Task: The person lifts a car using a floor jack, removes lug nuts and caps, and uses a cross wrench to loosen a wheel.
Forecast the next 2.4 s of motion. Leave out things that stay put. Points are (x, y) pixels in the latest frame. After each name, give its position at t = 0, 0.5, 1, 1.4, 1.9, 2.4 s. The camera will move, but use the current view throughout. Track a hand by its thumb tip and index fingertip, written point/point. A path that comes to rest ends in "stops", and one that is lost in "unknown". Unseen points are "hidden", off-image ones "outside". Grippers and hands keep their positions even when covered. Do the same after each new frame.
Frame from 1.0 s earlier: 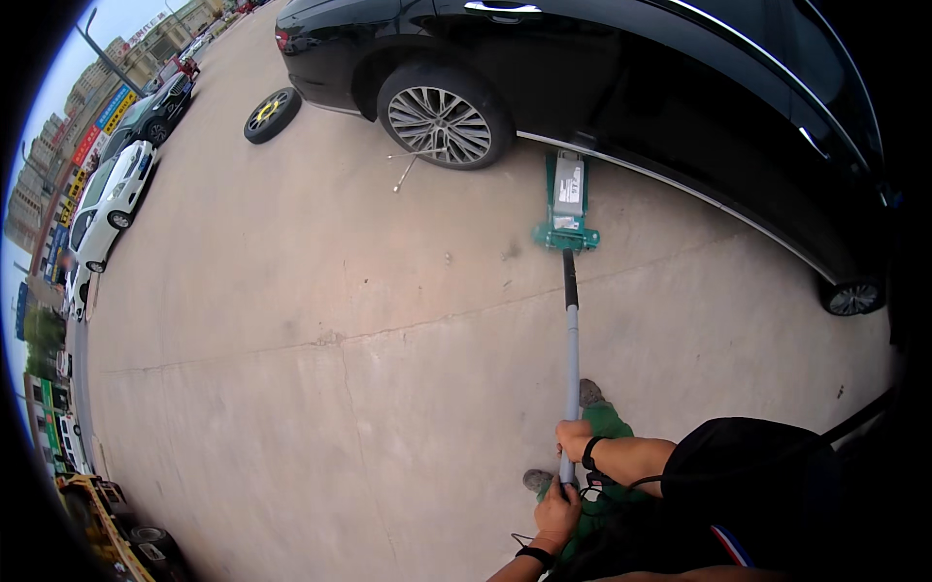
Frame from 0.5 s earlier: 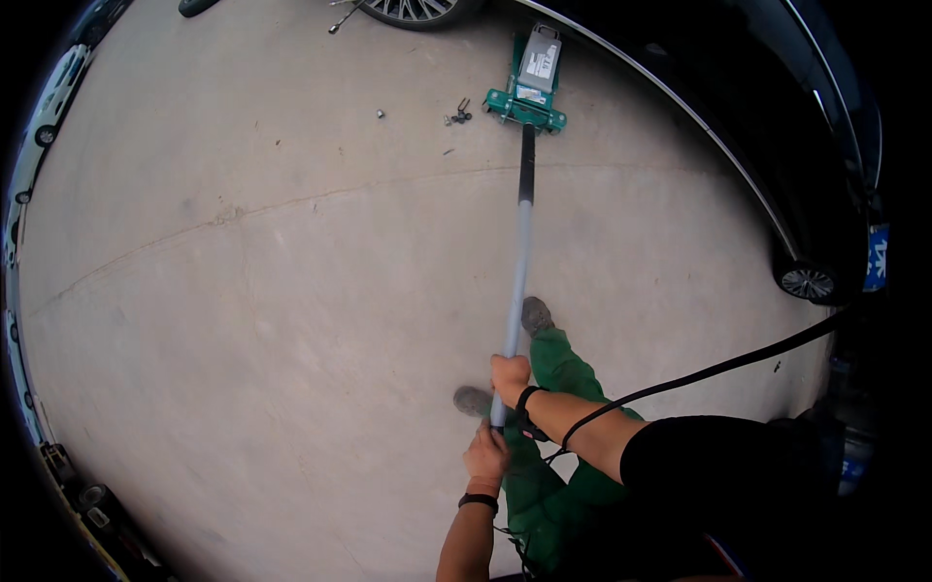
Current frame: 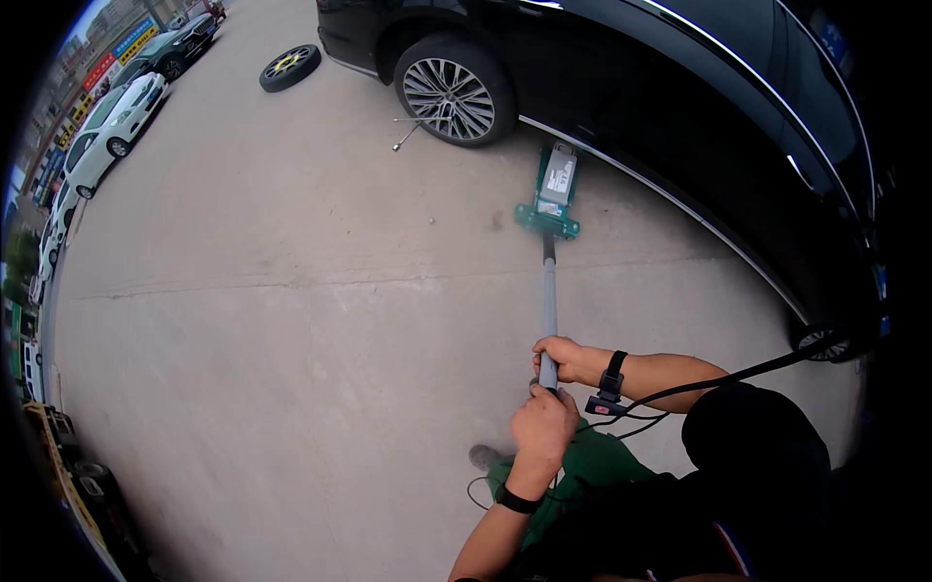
long gray floor jack handle: (549, 310) (545, 307) (528, 353) (528, 350) (538, 326) (523, 352)
left hand: (561, 388)/(542, 398) (557, 401)/(535, 406) (508, 469)/(494, 461) (517, 462)/(500, 461) (544, 428)/(521, 418) (505, 466)/(491, 463)
right hand: (534, 348)/(537, 351) (537, 353)/(534, 360) (506, 417)/(511, 424) (508, 411)/(511, 416) (528, 377)/(528, 385) (502, 416)/(508, 424)

